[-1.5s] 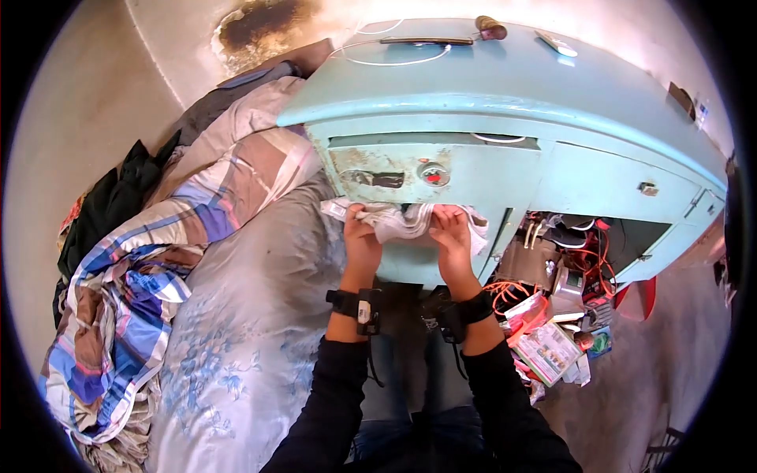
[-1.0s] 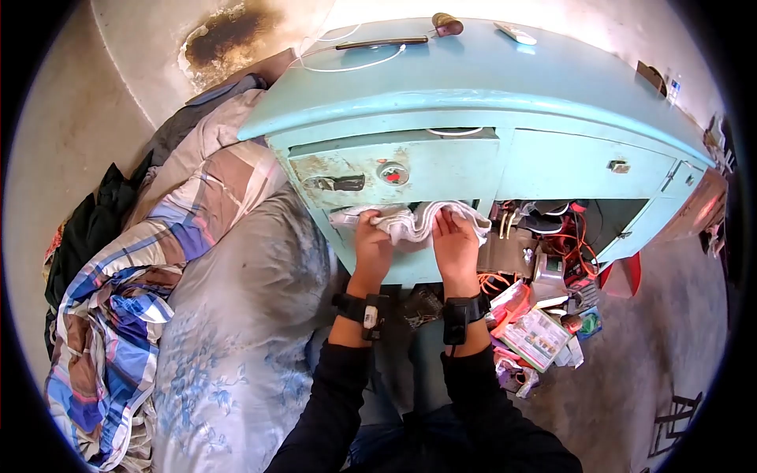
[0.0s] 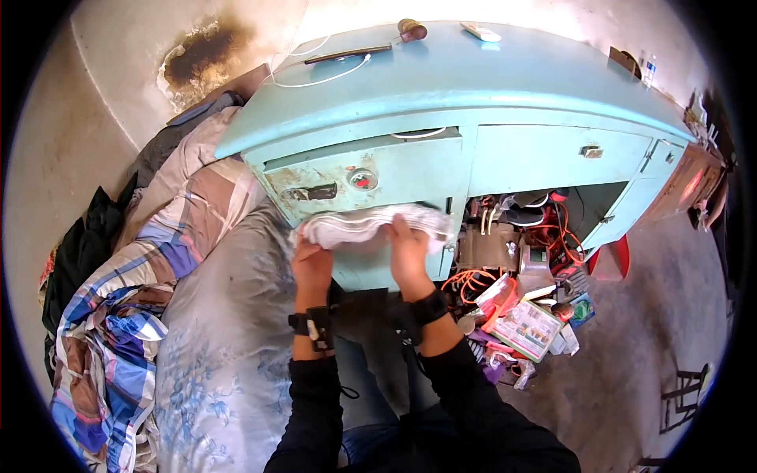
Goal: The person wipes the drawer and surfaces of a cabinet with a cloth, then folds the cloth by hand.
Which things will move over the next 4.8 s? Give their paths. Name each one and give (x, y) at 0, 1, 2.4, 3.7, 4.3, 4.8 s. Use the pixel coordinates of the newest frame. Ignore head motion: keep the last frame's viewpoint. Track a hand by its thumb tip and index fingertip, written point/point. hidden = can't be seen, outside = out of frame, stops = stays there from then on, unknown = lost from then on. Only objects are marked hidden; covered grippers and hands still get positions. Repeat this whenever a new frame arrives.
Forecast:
white cloth: (369, 225) (366, 222) (369, 229) (369, 299) (236, 389) (73, 334)
left hand: (319, 248)/(313, 217) (312, 247)/(306, 220) (310, 259)/(306, 225) (372, 357)/(377, 339) (185, 418)/(204, 402) unknown
right hand: (396, 217)/(390, 219) (396, 215)/(392, 217) (407, 221)/(398, 222) (379, 293)/(379, 299) (293, 372)/(304, 378) (418, 251)/(361, 366)

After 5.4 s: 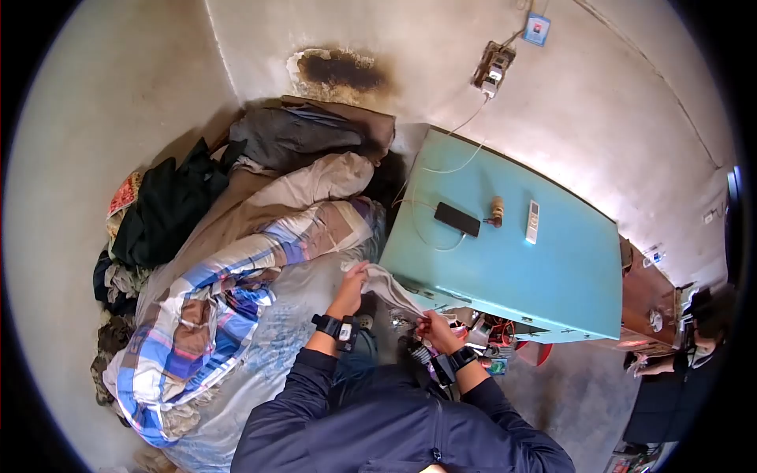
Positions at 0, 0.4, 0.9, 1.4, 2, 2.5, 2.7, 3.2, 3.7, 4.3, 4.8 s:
white cloth: (389, 290) (406, 237) (413, 250) (415, 238) (400, 220) (397, 253) (395, 233) (370, 211) (403, 165) (395, 180) (427, 128)
left hand: (368, 277)/(371, 264) (394, 233)/(391, 214) (391, 259)/(396, 236) (392, 238)/(393, 222) (390, 212)/(389, 207) (386, 252)/(385, 245) (392, 240)/(381, 235) (361, 207)/(360, 208) (405, 169)/(399, 163) (388, 183)/(391, 176) (418, 132)/(425, 125)
right hand: (426, 312)/(422, 319) (426, 252)/(425, 263) (410, 283)/(423, 266) (422, 268)/(426, 248) (407, 247)/(413, 236) (397, 273)/(400, 266) (389, 249)/(390, 240) (431, 237)/(439, 230) stops

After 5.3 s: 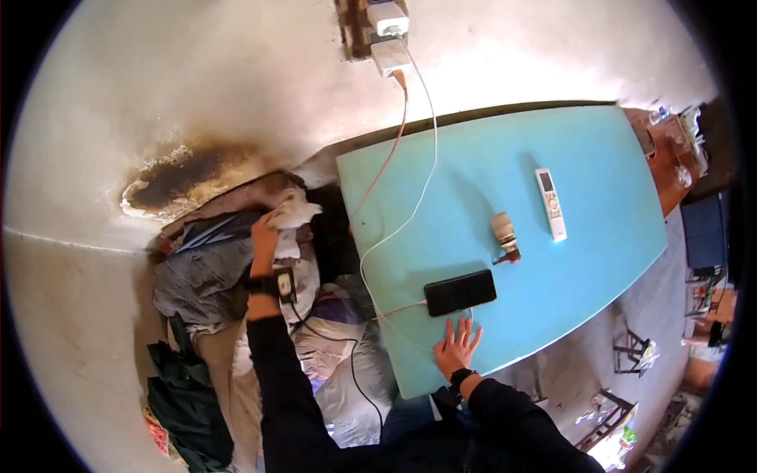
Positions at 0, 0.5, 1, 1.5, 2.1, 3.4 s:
white cloth: (293, 212) (338, 242) (355, 289) (367, 371) (413, 370) (523, 399)
left hand: (276, 229)/(280, 216) (343, 260)/(333, 243) (346, 307)/(341, 287) (364, 388)/(352, 370) (439, 393)/(434, 372) (524, 418)/(522, 398)
right hand: (445, 342)/(452, 323) (444, 341)/(451, 322) (445, 341)/(452, 322) (453, 352)/(464, 332) (513, 409)/(514, 401) (530, 411)/(529, 399)

